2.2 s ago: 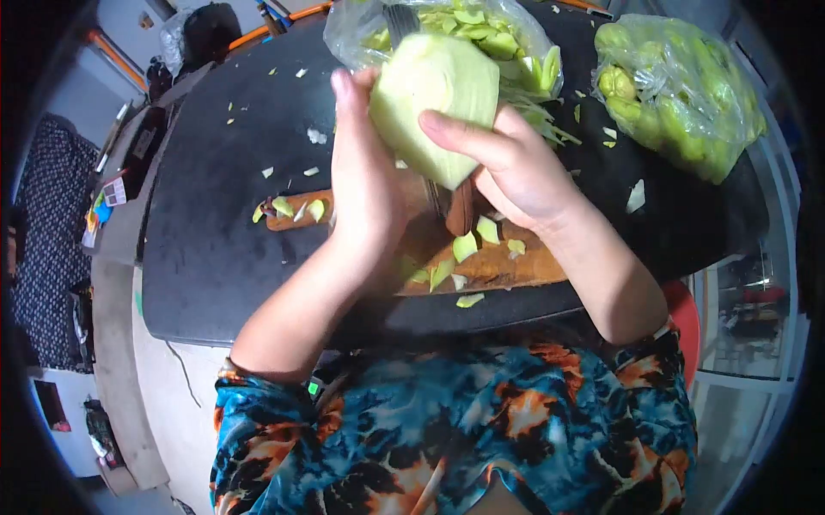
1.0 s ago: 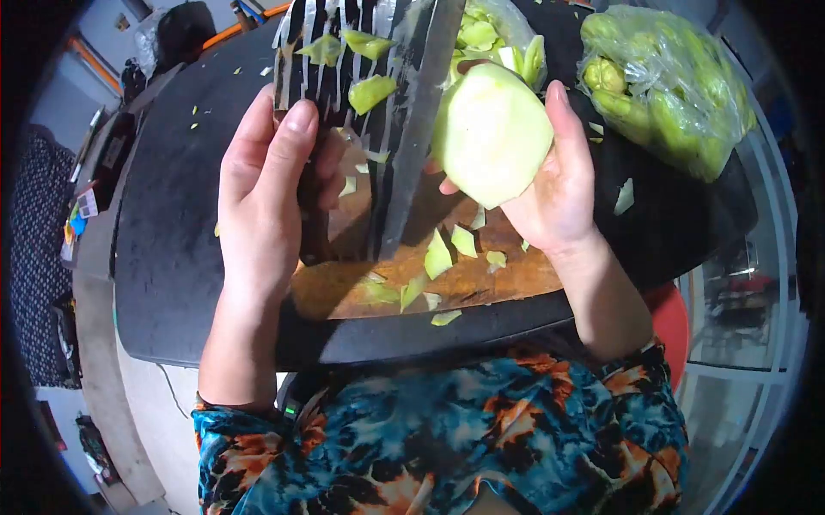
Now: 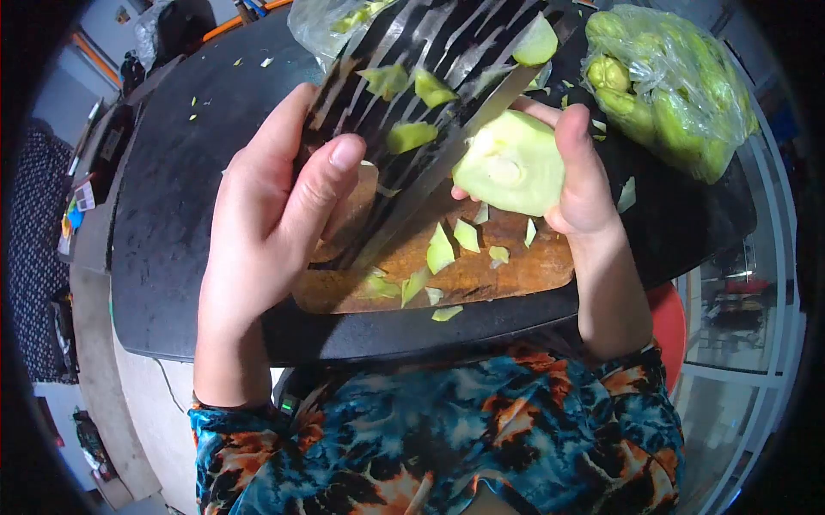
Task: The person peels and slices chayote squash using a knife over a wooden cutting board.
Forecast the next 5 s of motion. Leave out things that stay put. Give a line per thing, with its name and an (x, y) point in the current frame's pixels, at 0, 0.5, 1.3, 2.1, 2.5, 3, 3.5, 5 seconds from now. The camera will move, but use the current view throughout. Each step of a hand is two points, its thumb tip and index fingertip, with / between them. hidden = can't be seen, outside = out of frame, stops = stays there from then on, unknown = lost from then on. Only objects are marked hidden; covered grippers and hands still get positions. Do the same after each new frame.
peeled chayote: (511, 164) (505, 166) (505, 172) (506, 180) (504, 182) (511, 176) (510, 179) (520, 173)
striped cleaver with wooden handle: (412, 122) (409, 121) (419, 122) (428, 134) (427, 137) (436, 139) (433, 139) (441, 146)
left hand: (353, 140)/(350, 108) (368, 134)/(367, 100) (388, 147)/(369, 133) (397, 152)/(385, 105) (391, 143)/(404, 117) (391, 134)/(424, 133) (382, 134)/(410, 127) (394, 130)/(411, 147)
right hand: (575, 98)/(468, 119) (570, 101)/(470, 97) (557, 105)/(473, 113) (541, 124)/(475, 129) (544, 126)/(477, 123) (550, 138)/(484, 116) (517, 187)/(479, 120) (534, 145)/(494, 103)

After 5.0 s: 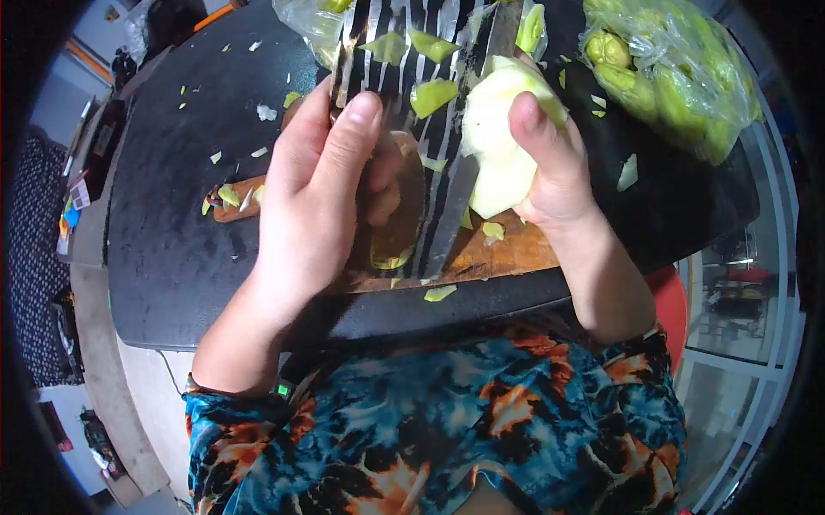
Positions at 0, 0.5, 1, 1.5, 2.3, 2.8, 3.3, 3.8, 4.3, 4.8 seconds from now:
peeled chayote: (508, 136) (503, 110) (494, 100) (468, 108) (639, 236) hidden hidden hidden hidden hidden
striped cleaver with wooden handle: (419, 109) (368, 106) (355, 129) (362, 108) (362, 108) (362, 108) (322, 92) (620, 100) (554, 241) (473, 121)
bunch of chayote peel scraps: (440, 216) (440, 216) (440, 216) (440, 216) (440, 216) (440, 216) (440, 216) (493, 182) (476, 133) (427, 89)
pale chayote core sliver: hidden hidden (473, 167) (473, 167) (473, 167) (473, 167) (473, 167) (473, 167) (453, 120) (395, 107)
left hand: (366, 95)/(387, 114) (316, 68)/(341, 87) (342, 98)/(324, 94) (408, 146)/(403, 97) (443, 210)/(453, 184) (337, 116)/(333, 89) (263, 170)/(248, 129) (491, 334)/(540, 279) (455, 132)/(465, 93) (382, 51)/(368, 50)
right hand: (521, 101)/(478, 63) (556, 30)/(465, 50) (492, 61)/(467, 51) (472, 58)/(462, 71) (652, 227)/(634, 190) (707, 286)/(704, 266) (424, 340)/(429, 302) (636, 213)/(646, 118) (587, 304)/(575, 261) (527, 143)/(497, 113)

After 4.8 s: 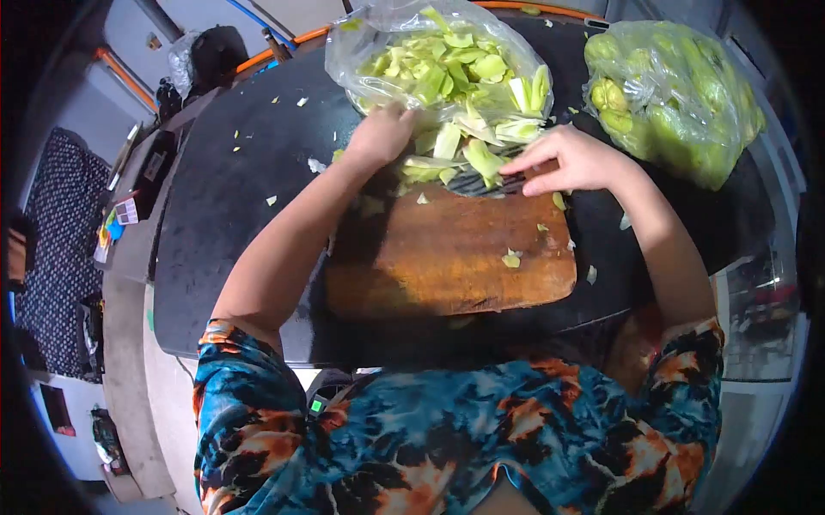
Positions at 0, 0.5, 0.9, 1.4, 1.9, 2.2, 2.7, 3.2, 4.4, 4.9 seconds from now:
striped cleaver with wooden handle: (490, 178) (472, 86) (484, 76) (542, 252) (508, 221) (492, 191) (515, 100) hidden (746, 151) (745, 140)
bunch of chayote peel scraps: (451, 152) (443, 78) (446, 68) stops
pale chayote core sliver: (425, 169) (466, 209) (466, 209) (466, 209) (466, 209) (454, 192) hidden hidden hidden hidden
plastic bag of whole chayotes: (673, 100) (673, 100) (673, 100) (673, 100) (673, 100) (673, 100) (673, 100) (673, 100) (711, 122) (721, 119)
left hand: (414, 118)/(402, 115) (423, 69)/(417, 66) (423, 47)/(419, 33) (448, 130)/(454, 122) (378, 138)/(376, 133) (446, 171)/(445, 159) (502, 107)/(492, 72) (470, 92)/(457, 87) (664, 102)/(644, 84) (697, 156)/(685, 151)
right hand: (530, 195)/(506, 172) (501, 102)/(480, 80) (526, 83)/(526, 78) (588, 290)/(580, 256) (556, 259)/(536, 235) (522, 225)/(499, 205) (539, 137)/(522, 111) (531, 139)/(537, 98) (765, 185)/(774, 161) (769, 154)/(762, 112)

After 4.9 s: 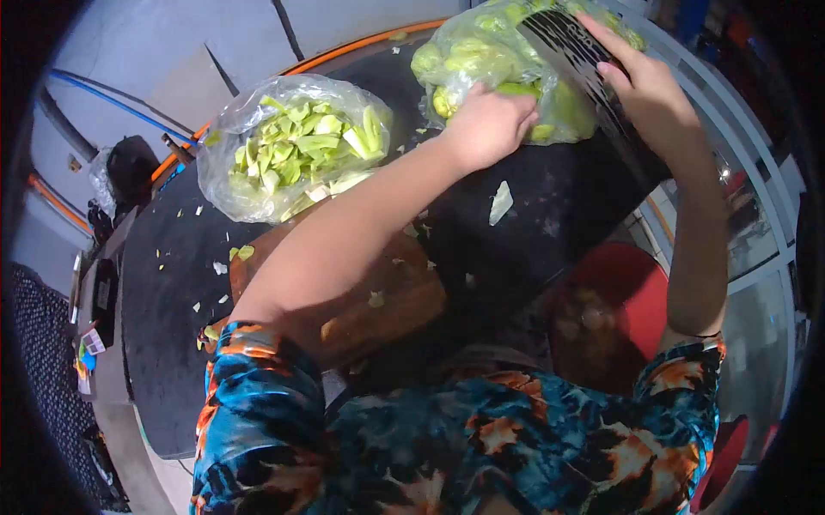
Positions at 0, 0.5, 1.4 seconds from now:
striped cleaver with wooden handle: (583, 71) (499, 49) (536, 83)
left hand: (533, 119)/(520, 120) (526, 128)/(511, 136) (512, 161)/(502, 158)
right hand: (607, 67)/(584, 28) (540, 93)/(531, 77) (600, 102)/(546, 61)

